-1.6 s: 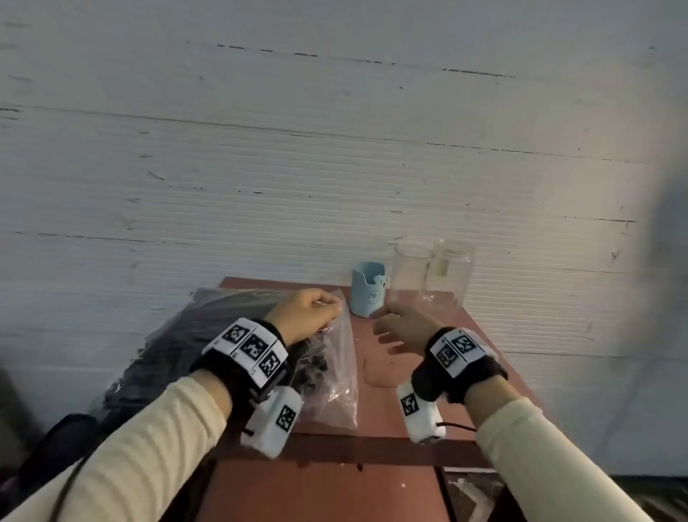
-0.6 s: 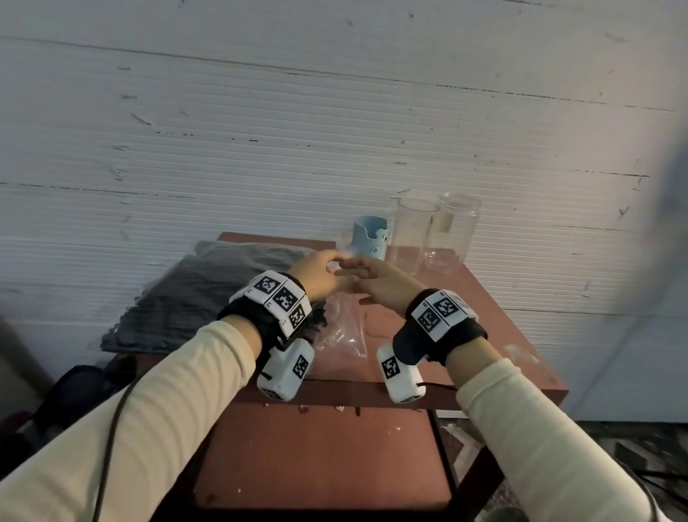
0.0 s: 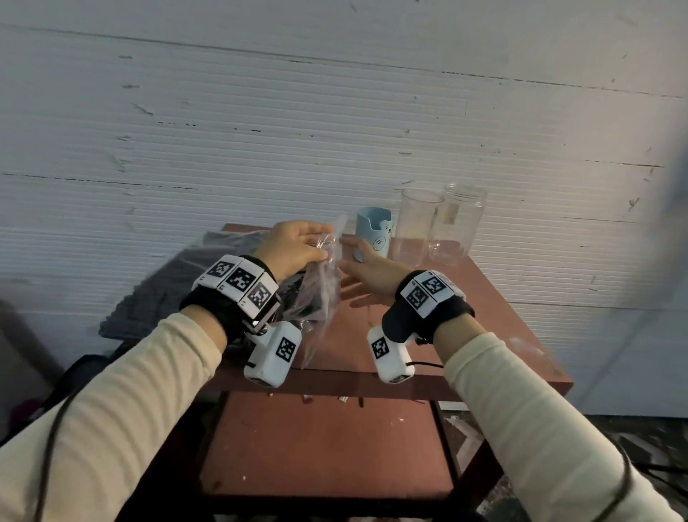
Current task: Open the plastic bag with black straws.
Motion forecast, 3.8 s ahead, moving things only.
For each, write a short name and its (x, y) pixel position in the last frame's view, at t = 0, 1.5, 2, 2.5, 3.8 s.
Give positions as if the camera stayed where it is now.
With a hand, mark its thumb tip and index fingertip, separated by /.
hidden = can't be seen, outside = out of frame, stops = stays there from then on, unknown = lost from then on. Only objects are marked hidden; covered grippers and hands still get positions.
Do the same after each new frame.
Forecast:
clear plastic bag of black straws: (199, 269) (227, 275) (243, 279) (232, 284) (229, 287)
left hand: (327, 259)/(332, 231) (371, 299)/(363, 274) (416, 258)/(400, 253) (380, 270)/(384, 269) (373, 288)/(373, 280)
right hand: (335, 263)/(337, 242) (422, 270)/(417, 260) (407, 266)/(408, 253) (387, 268)/(394, 262) (386, 295)/(385, 291)

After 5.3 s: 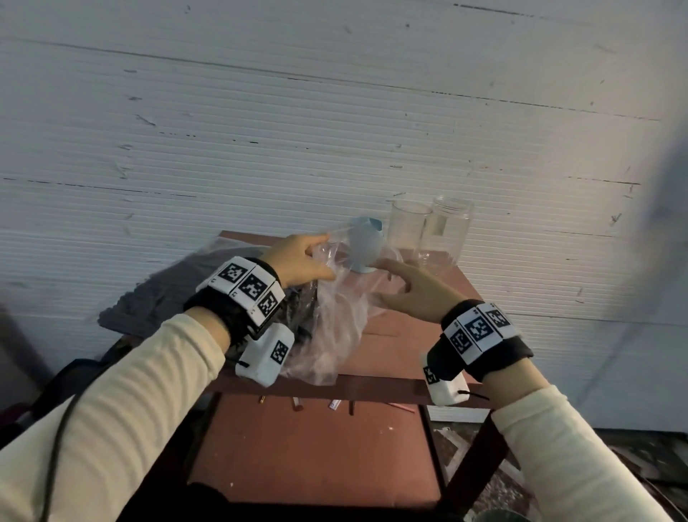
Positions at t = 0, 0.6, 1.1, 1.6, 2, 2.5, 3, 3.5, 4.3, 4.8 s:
clear plastic bag of black straws: (220, 264) (293, 316) (281, 306) (285, 298) (318, 247) (287, 263) (296, 258) (304, 257) (301, 261) (300, 264)
left hand: (331, 274)/(329, 231) (322, 278)/(308, 275) (277, 268)/(290, 243) (282, 235)/(284, 198) (292, 198)/(299, 147) (276, 194)/(273, 188) (265, 226)/(286, 157) (273, 207)/(263, 186) (262, 190)/(256, 193) (242, 199)/(260, 210)
right hand: (366, 298)/(364, 257) (371, 306)/(355, 273) (343, 312)/(341, 243) (328, 288)/(340, 229) (376, 210)/(400, 131) (356, 231)/(339, 174) (338, 230)/(324, 152) (350, 235)/(315, 179) (334, 223)/(320, 193) (355, 201)/(345, 197)

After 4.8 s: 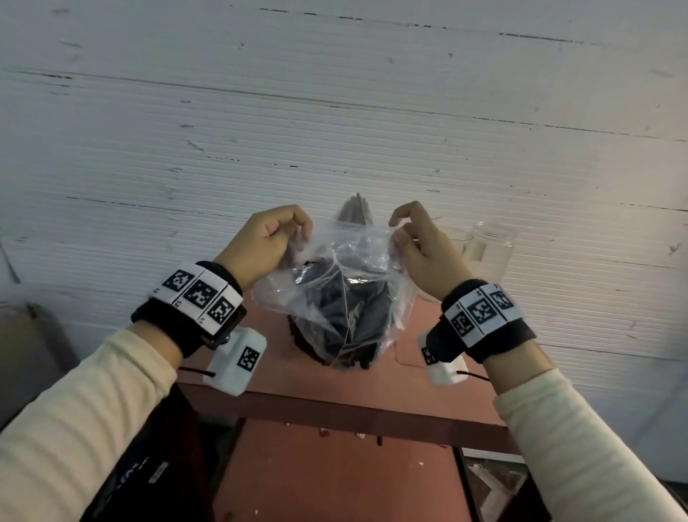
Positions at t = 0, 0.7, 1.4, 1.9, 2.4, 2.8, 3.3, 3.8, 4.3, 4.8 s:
clear plastic bag of black straws: (344, 293) (351, 306) (358, 306) (348, 308) (347, 264) (345, 260) (354, 269) (357, 267) (358, 275) (340, 267)
left hand: (290, 226)/(307, 239) (295, 267)/(324, 253) (314, 277)/(324, 232) (317, 285)/(316, 277) (299, 275)/(295, 232) (309, 240)/(298, 216) (309, 251)/(326, 225) (340, 227)/(334, 238) (331, 279)/(316, 255) (319, 271)/(305, 241)
right hand: (401, 230)/(391, 226) (396, 266)/(389, 252) (399, 292)/(392, 281) (390, 303)/(392, 295) (401, 269)/(390, 245) (377, 280)/(404, 267) (395, 270)/(401, 251) (384, 262)/(405, 255) (387, 238)/(385, 261) (366, 253)/(370, 265)

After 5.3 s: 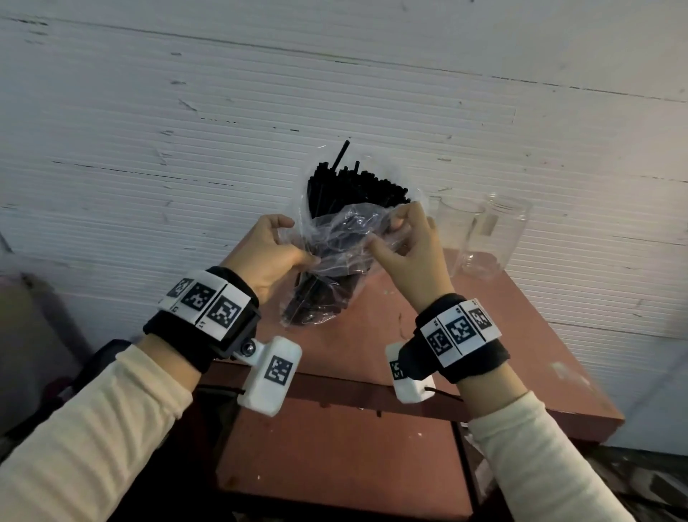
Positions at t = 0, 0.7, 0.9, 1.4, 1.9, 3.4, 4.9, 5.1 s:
clear plastic bag of black straws: (342, 239) (327, 241) (332, 240) (348, 246) (343, 254) (341, 285) (335, 272) (339, 274)
left hand: (323, 263)/(300, 221) (325, 229)/(314, 231) (330, 259)/(296, 225) (327, 294)/(314, 245) (296, 233)/(301, 207) (306, 237)/(320, 229) (290, 251)/(283, 219) (311, 245)/(288, 213)
right hand: (366, 237)/(389, 230) (350, 239)/(356, 248) (352, 241)/(365, 237) (395, 185)/(400, 209) (411, 214)/(405, 208) (382, 209)/(379, 208) (429, 222)/(414, 191) (369, 231)/(378, 175)

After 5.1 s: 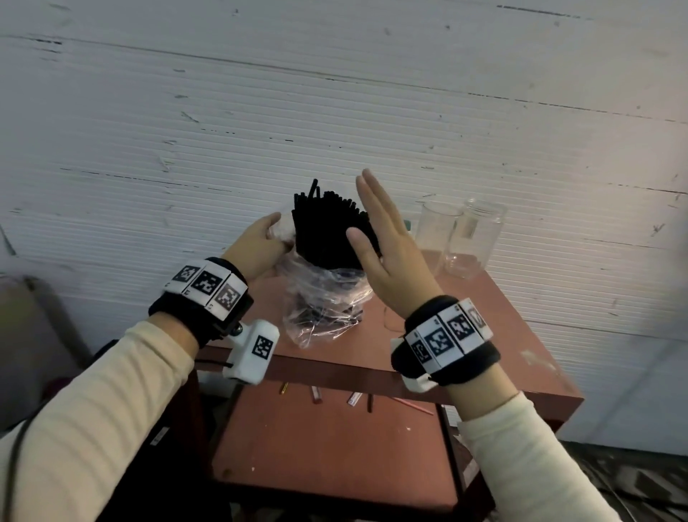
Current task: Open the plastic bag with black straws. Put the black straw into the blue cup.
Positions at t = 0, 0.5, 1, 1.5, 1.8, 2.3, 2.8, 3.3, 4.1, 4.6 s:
clear plastic bag of black straws: (328, 269) (331, 267) (331, 272) (332, 263) (319, 233) (311, 248) (307, 264) (312, 269) (315, 269) (309, 272)
light blue cup: (406, 228) (406, 228) (406, 228) (406, 228) (406, 228) (406, 228) (375, 226) (383, 227) (392, 234) (444, 272)
left hand: (302, 242)/(281, 214) (314, 233)/(286, 201) (313, 247)/(296, 206) (306, 223)/(301, 185) (297, 202)/(301, 157) (296, 217)/(308, 181) (319, 241)/(322, 213) (323, 249)/(325, 226) (322, 251)/(325, 225) (322, 258)/(327, 229)
right hand: (350, 226)/(358, 178) (328, 189)/(341, 147) (315, 221)/(305, 189) (344, 200)/(333, 172) (344, 191)/(350, 162) (341, 204)/(349, 189) (369, 219)/(385, 218) (384, 231)/(410, 227) (393, 230)/(416, 223) (439, 261)/(468, 253)

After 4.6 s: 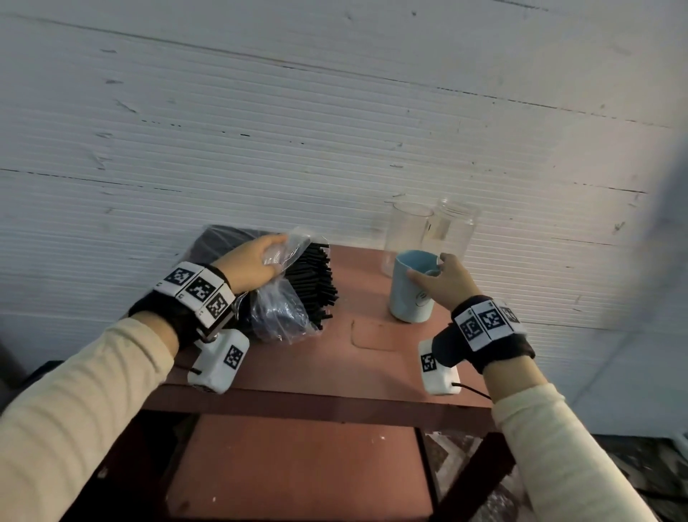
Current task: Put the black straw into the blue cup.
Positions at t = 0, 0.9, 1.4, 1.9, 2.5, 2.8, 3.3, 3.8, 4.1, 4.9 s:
clear plastic bag of black straws: (263, 288) (262, 293) (261, 293) (259, 294) (232, 283) stops
light blue cup: (413, 286) (425, 293) (425, 293) (425, 293) (425, 293) (425, 293) (425, 293) (425, 293) (425, 293) (420, 289)
bunch of black straws: hidden hidden (322, 284) (315, 282) (363, 281) (400, 256) (413, 275) (405, 290) (416, 280) (470, 206)
left hand: (280, 269)/(286, 236) (280, 265)/(285, 233) (280, 263)/(285, 231) (284, 264)/(288, 231) (353, 311)/(354, 277) (396, 266)/(376, 269) (446, 279)/(432, 278) (434, 309)/(420, 324) (445, 298)/(418, 325) (437, 297)/(417, 265)
right hand: (409, 269)/(439, 258) (323, 280)/(321, 279) (330, 282)/(325, 277) (309, 283)/(305, 278) (389, 277)/(386, 272) (445, 231)/(438, 220) (426, 217)/(415, 210) (406, 243)/(404, 223) (416, 237)/(454, 185) (458, 194)/(471, 204)

